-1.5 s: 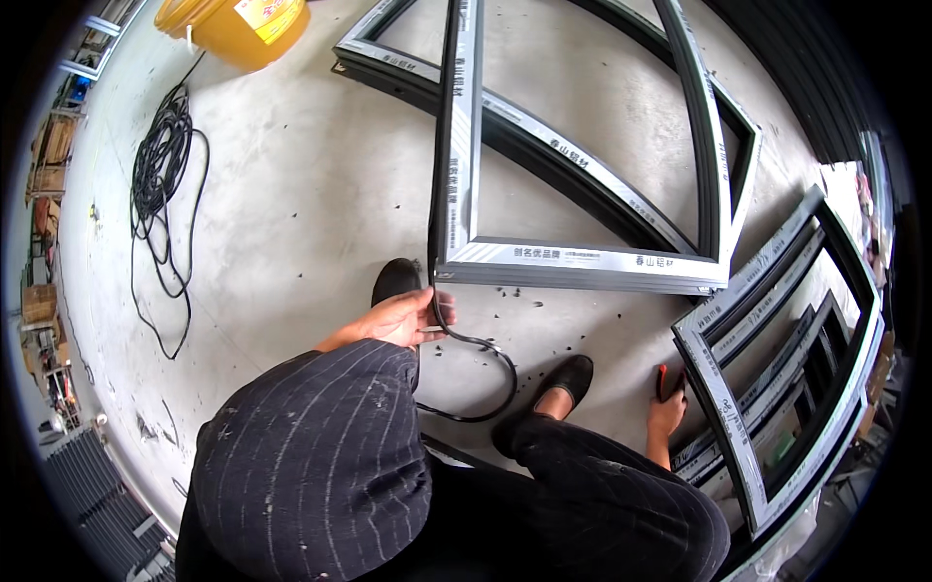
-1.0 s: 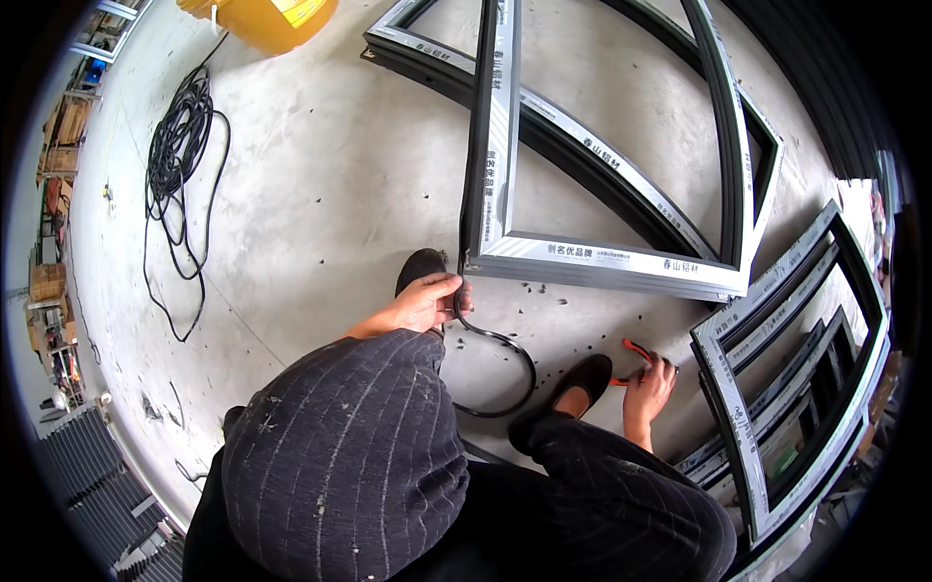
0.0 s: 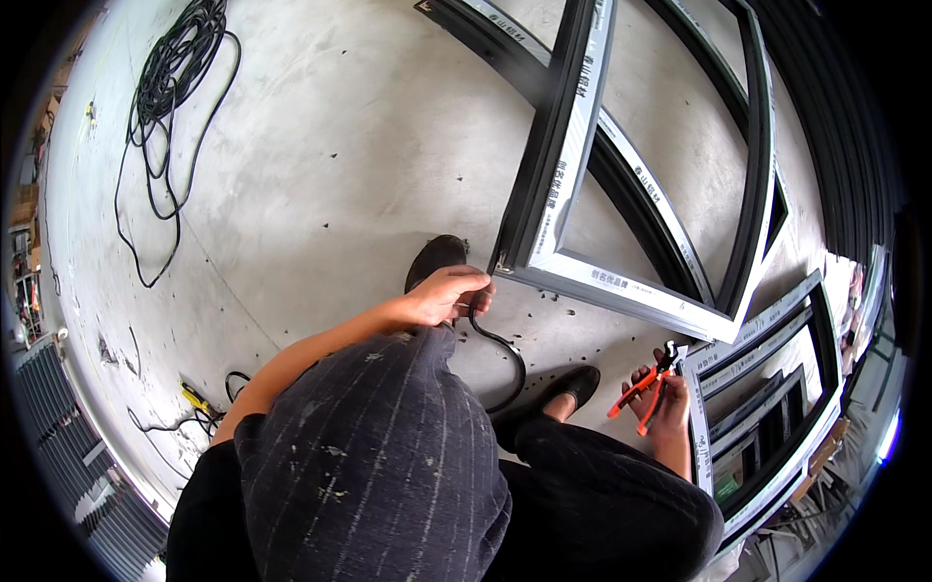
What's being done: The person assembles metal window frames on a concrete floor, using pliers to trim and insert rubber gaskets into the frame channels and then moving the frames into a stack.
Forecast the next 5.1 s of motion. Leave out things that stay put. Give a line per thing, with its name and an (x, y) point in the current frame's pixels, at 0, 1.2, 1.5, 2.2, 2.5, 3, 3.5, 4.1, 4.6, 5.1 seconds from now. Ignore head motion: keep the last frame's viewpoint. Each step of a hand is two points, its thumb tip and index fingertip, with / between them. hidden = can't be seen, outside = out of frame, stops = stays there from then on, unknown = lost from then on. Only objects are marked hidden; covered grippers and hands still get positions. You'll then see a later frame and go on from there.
orange-handled pliers: (654, 380) (520, 306) (521, 306) (533, 331) (560, 325) stops
black rubber gasket strip: (514, 354) (497, 340) (500, 343) (502, 342) (495, 326) (480, 302) (483, 303) (487, 297) stops
left hand: (484, 278)/(487, 290) (484, 287)/(479, 284) (482, 288)/(479, 286) (485, 286)/(478, 290) (488, 284)/(486, 297) (507, 224)/(506, 231) (506, 236)/(498, 240) (497, 262)/(493, 257) (498, 259)/(493, 260) (515, 205)/(508, 214)
right hand: (669, 375)/(655, 354) (519, 324)/(518, 304) (522, 320)/(520, 300) (541, 339)/(549, 327) (490, 337)/(506, 302) (486, 304)/(477, 309) (490, 303)/(478, 310) (493, 304)/(484, 306) stops

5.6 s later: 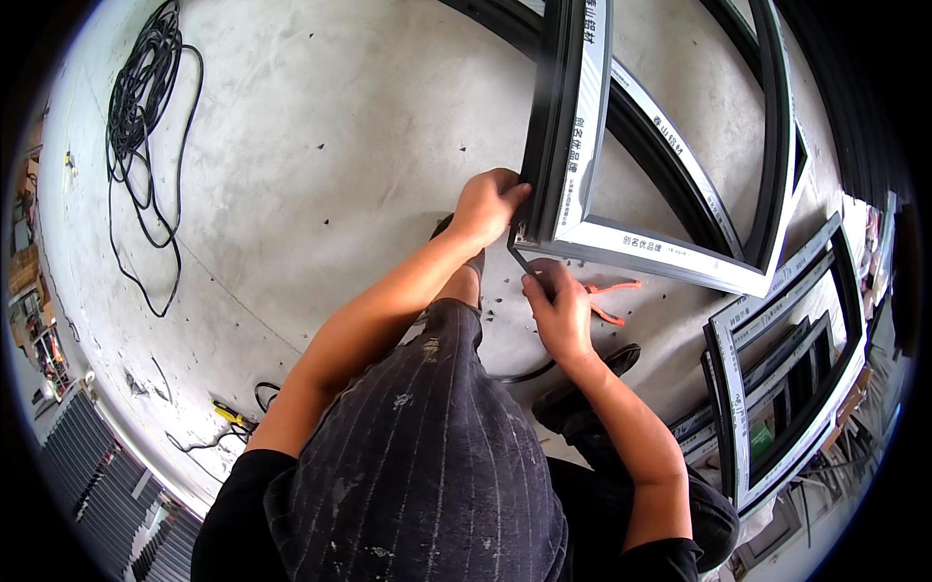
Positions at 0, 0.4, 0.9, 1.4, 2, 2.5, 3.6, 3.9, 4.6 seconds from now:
metal window frame with white film: (673, 116) (673, 116) (673, 116) (646, 87) (618, 56) (622, 57) (665, 61) stops
black rubber gasket strip: (524, 265) (535, 254) (536, 254) (533, 282) (567, 197) (650, 236) (662, 259) (627, 259) (681, 273)
left hand: (523, 188)/(521, 190) (519, 250)/(516, 249) (533, 249)/(527, 253) (457, 149)/(453, 159) (405, 91)/(403, 104) (409, 108)/(409, 112) (404, 97)/(406, 107) (417, 106)/(422, 115) (474, 130)/(472, 139)
right hand: (529, 281)/(536, 271) (548, 268)/(549, 254) (549, 269)/(545, 252) (564, 384)/(566, 382) (716, 288)/(721, 270) (753, 320)/(761, 300) (717, 298)/(719, 294) (698, 309)/(696, 317) (694, 287)/(694, 288)

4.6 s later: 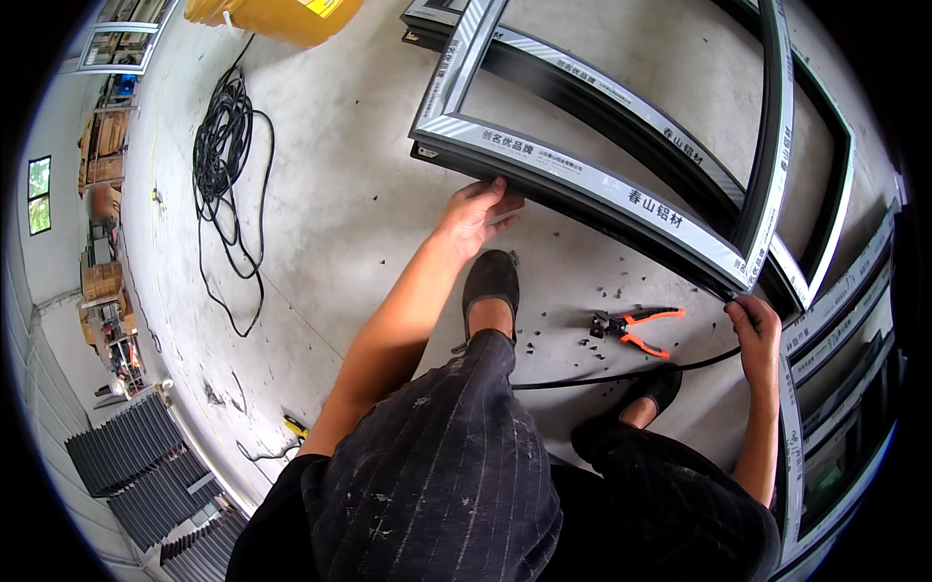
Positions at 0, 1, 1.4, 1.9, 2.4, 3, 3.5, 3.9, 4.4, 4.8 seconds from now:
black rubber gasket strip: (714, 292) (714, 302) (721, 296) (724, 301) (734, 330) (737, 319) (721, 294) (727, 294) (713, 293) (720, 329)
left hand: (495, 174)/(500, 182) (466, 167)/(469, 174) (583, 220)/(585, 227) (603, 224)/(599, 226) (506, 172)/(504, 175) (549, 184)/(550, 188) (589, 208)/(588, 211) (623, 231)/(619, 233) (616, 234)/(610, 231) (481, 143)/(490, 151)
right hand: (733, 308)/(736, 309) (719, 313)/(724, 319) (715, 305)/(718, 312) (710, 305)/(713, 312) (719, 342)/(728, 334) (717, 303)/(707, 302) (701, 300)/(699, 296) (701, 297)/(700, 294) (696, 299)/(696, 296) (744, 263)/(746, 259)

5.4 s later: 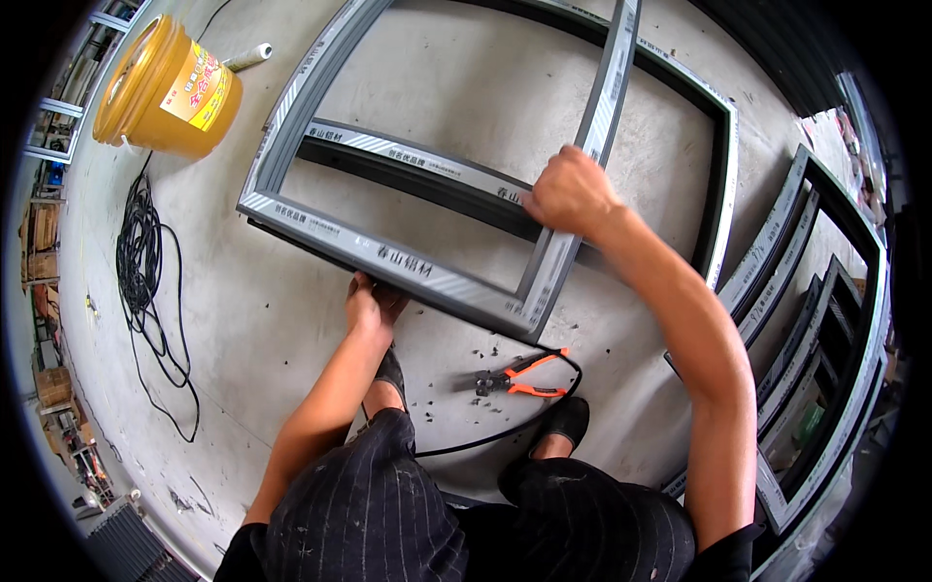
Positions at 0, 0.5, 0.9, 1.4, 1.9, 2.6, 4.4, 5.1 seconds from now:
orange-handled pliers: (513, 380) (513, 380) (513, 380) (507, 381) (485, 350) (365, 344) (334, 362) (334, 362)
metal window frame with white film: (459, 116) (490, 102) (453, 106) (464, 98) stops
black rubber gasket strip: (577, 378) (577, 378) (577, 378) (419, 390) (413, 382) (411, 379) (386, 352) (388, 353)
left hand: (355, 270)/(373, 261) (307, 184)/(322, 189) (348, 293)/(377, 299) (376, 348)/(391, 351) (370, 334)/(383, 339) (371, 339)/(380, 341) (359, 309)/(368, 308) (363, 287)/(370, 296)
right hand: (524, 199)/(557, 206) (451, 283)/(458, 248) (528, 279)/(508, 237) (537, 392)/(531, 355) (520, 372)/(522, 343) (427, 352)/(423, 329) (400, 370)/(402, 368) (396, 368)/(393, 374)

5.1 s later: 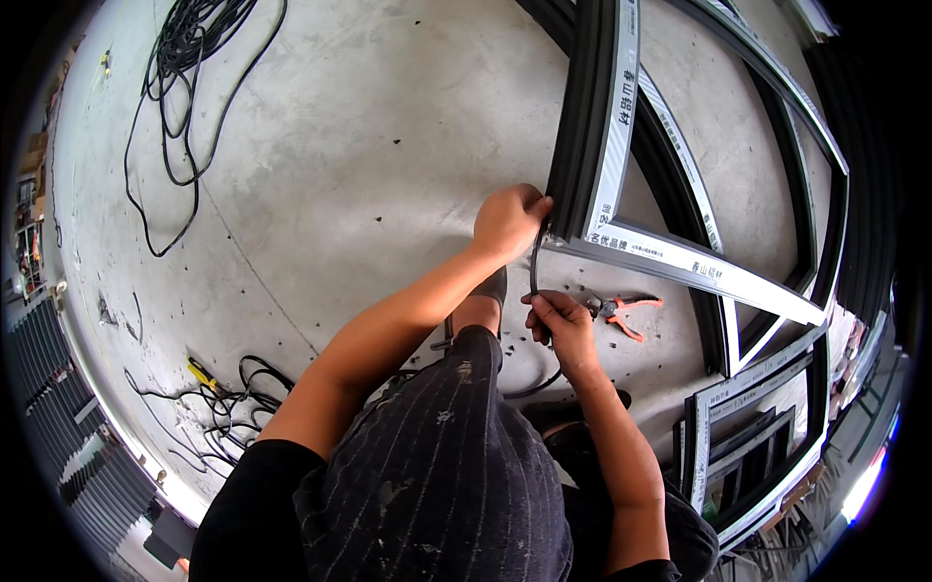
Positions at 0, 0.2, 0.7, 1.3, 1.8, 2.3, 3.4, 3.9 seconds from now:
black rubber gasket strip: (534, 279) (534, 280) (549, 278) (568, 253) (571, 254) (569, 252) (569, 320) (695, 261)
left hand: (546, 199)/(536, 210) (547, 207)/(540, 218) (544, 234)/(537, 230) (547, 250)/(541, 252) (557, 248)/(550, 252) (547, 246)/(543, 251) stops
right hand: (538, 300)/(526, 302) (539, 299)/(528, 300) (556, 297)/(555, 294) (592, 270)/(588, 257) (591, 270)/(586, 257) (592, 271)/(585, 254) (504, 424)/(500, 419) (770, 270)/(778, 252)

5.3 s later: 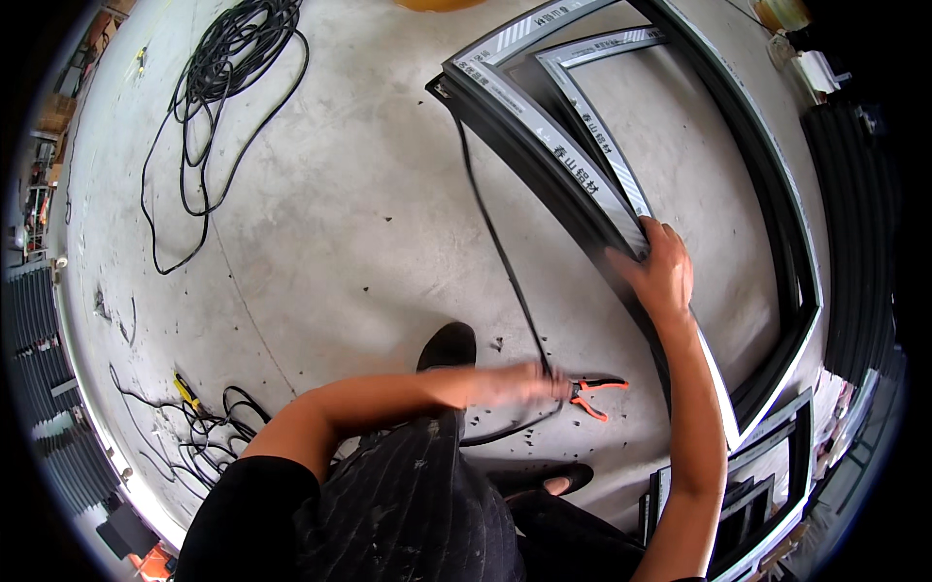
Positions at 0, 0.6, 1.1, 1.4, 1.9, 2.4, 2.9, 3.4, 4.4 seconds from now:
metal window frame with white film: (673, 153) (694, 203) stops
black rubber gasket strip: (527, 313) (637, 359) (727, 393) (715, 404) (653, 396) (631, 349) (637, 316) (641, 318) (633, 316)
left hand: (559, 385)/(560, 391) (647, 342)/(648, 363) (678, 362)/(684, 374) (677, 371)/(686, 373) (658, 387)/(648, 387) (486, 181)/(487, 189) (440, 99)/(444, 107) (436, 96)/(440, 106) (493, 140)/(489, 147)
right hand: (617, 253)/(643, 223) (496, 454)/(494, 428) (829, 429)/(824, 426) (754, 456)/(763, 451) (639, 424)/(671, 385) (696, 427)/(701, 419) (706, 429)/(713, 411) (718, 434)/(715, 421) (711, 387)/(705, 381)

